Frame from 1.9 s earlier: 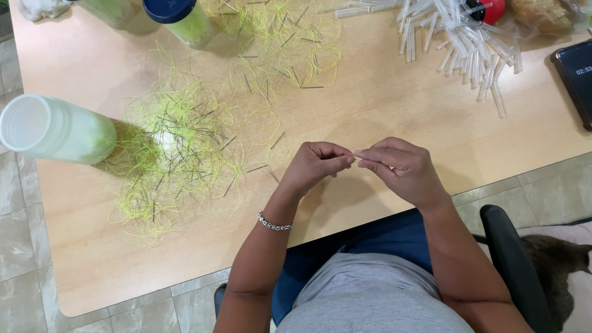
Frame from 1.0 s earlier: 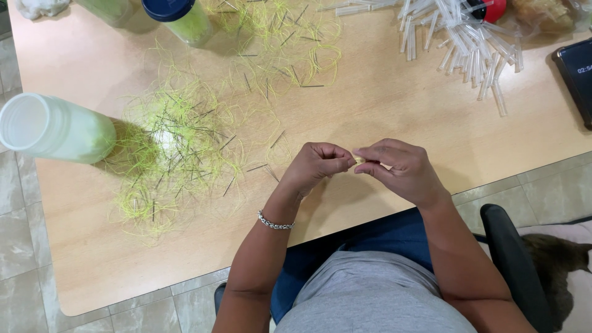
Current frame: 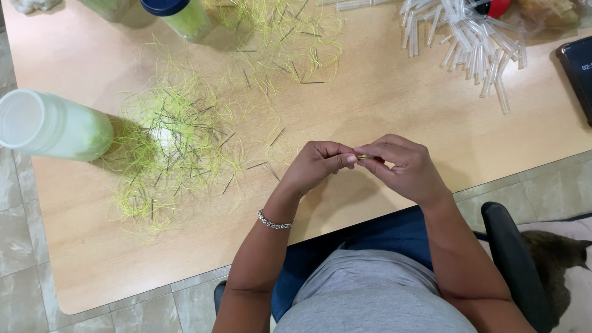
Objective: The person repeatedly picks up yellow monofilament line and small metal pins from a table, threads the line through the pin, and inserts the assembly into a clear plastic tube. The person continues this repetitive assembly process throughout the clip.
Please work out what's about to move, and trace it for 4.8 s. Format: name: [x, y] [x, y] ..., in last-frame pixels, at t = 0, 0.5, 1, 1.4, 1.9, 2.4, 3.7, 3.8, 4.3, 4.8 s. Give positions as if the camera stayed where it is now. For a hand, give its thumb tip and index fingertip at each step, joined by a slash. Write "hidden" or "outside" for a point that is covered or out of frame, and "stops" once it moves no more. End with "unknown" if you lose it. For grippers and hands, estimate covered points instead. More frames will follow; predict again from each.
right hand: [362, 160]/[357, 150] [361, 165]/[361, 140] [357, 171]/[354, 163] [362, 163]/[362, 164] [365, 158]/[367, 159] [365, 163]/[366, 162] [373, 154]/[372, 158] [374, 150]/[371, 156] [362, 162]/[367, 152] [372, 152]/[372, 139]

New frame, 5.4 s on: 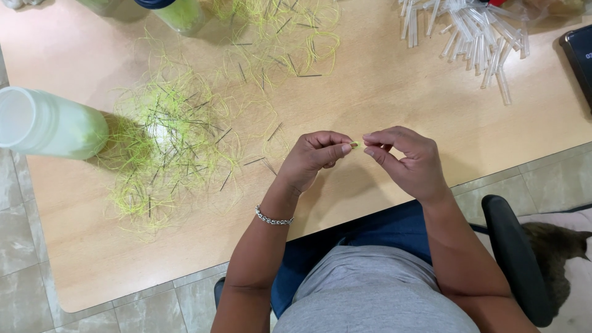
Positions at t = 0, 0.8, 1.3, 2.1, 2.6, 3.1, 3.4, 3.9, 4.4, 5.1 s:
small clear tube with coiled yellow line and pin: [355, 145] [358, 148] [352, 138] [356, 143] [360, 143] [359, 134] [361, 134] [354, 143] [360, 143] [359, 142]
right hand: [366, 148]/[366, 137] [363, 150]/[369, 136] [358, 157]/[365, 144] [357, 153]/[357, 152] [371, 144]/[373, 144] [371, 141]/[375, 145] [364, 141]/[367, 146] [354, 152]/[355, 142] [356, 150]/[359, 150] [367, 146]/[371, 150]

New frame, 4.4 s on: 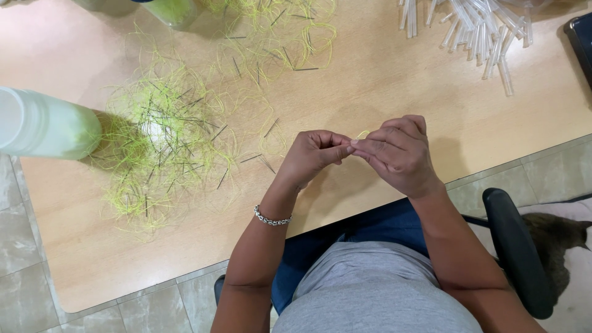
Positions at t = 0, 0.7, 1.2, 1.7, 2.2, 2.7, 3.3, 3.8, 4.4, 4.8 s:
small clear tube with coiled yellow line and pin: [357, 138] [357, 137] [360, 140] [360, 147] [360, 155] [358, 160] hidden hidden hidden hidden
left hand: [354, 152]/[351, 147] [351, 146]/[348, 134] [354, 150]/[354, 139] [358, 153]/[360, 144] [363, 160]/[365, 152] [357, 164]/[358, 159] [354, 148]/[360, 147] [344, 138]/[350, 129] [89, 98]/[83, 82] [14, 105]/outside
right hand: [354, 145]/[356, 145] [365, 140]/[369, 145] [368, 137]/[370, 144] [363, 146]/[368, 150] [358, 159]/[361, 155] [359, 161]/[358, 154] [358, 148]/[362, 142] [349, 133]/[355, 130] [352, 115]/[345, 116] [345, 121]/[342, 119]

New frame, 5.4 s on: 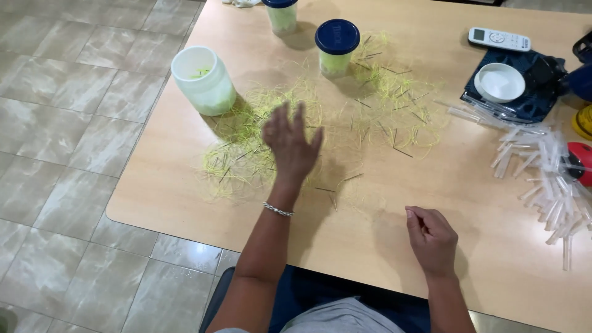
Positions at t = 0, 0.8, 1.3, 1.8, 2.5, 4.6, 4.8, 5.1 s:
tangled pile of yellow lines and pins: [257, 139] [300, 138] [277, 139] stops
single yellow line with metal pin: hidden [342, 122] [453, 104] [453, 108] [359, 141] hidden outside outside
left hand: [321, 129]/[299, 103] [325, 131]/[318, 129] [247, 114]/[245, 114] [298, 132]/[281, 100] [343, 145]/[346, 143] [333, 206]/[342, 170] [368, 261]/[392, 233] [373, 171]/[367, 143]
right hand: [410, 214]/[409, 209] [346, 115]/[347, 115] [470, 87]/[472, 88] [458, 96]/[463, 92] [375, 133]/[374, 128] unknown

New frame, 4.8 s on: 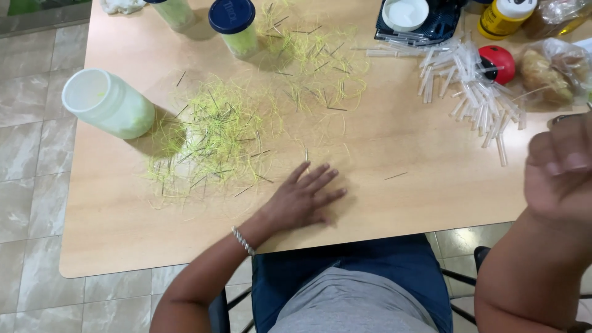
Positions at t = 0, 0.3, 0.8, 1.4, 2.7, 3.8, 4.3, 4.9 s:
tangled pile of yellow lines and pins: [211, 135] [211, 135] [211, 135] [213, 90] [216, 83] stops
single yellow line with metal pin: [564, 125] [527, 168] [472, 167] [482, 171] [397, 116] [338, 130] [345, 123] [323, 144]
left hand: [331, 221]/[345, 187] [311, 134]/[299, 109] [252, 198]/[205, 156] [292, 127]/[259, 92] [274, 122]/[282, 123] [327, 154]/[331, 151] [321, 152]/[326, 152] [311, 139]/[319, 140]
right hand: outside [585, 158]/[580, 156] [519, 160]/[516, 157] [489, 174]/[490, 170] [513, 86]/[512, 85] [345, 112]/[343, 113] [368, 96]/[361, 97] [341, 127]/[336, 116]

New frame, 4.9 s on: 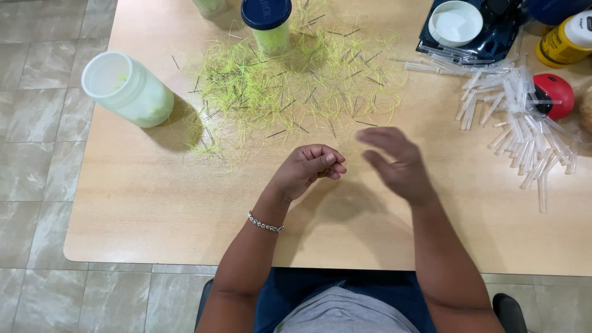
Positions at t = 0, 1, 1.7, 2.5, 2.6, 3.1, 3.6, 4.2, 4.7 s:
single yellow line with metal pin: [345, 163] [339, 153] [344, 159] [336, 157] [348, 153] [398, 136] [359, 146] [354, 161] [365, 160]
left hand: [333, 156]/[341, 158] [324, 157]/[334, 151] [335, 164]/[342, 157] [324, 146]/[328, 134] [320, 143]/[329, 134] [261, 119]/[262, 111] [334, 160]/[333, 139] [338, 165]/[342, 149] [333, 180]/[341, 175]
right hand: [367, 149]/[364, 137] [346, 149]/[341, 145] [348, 146]/[346, 146] [345, 164]/[342, 164] [367, 161]/[366, 162] outside [380, 142]/[380, 141] [377, 165]/[365, 159] [381, 156]/[379, 152]

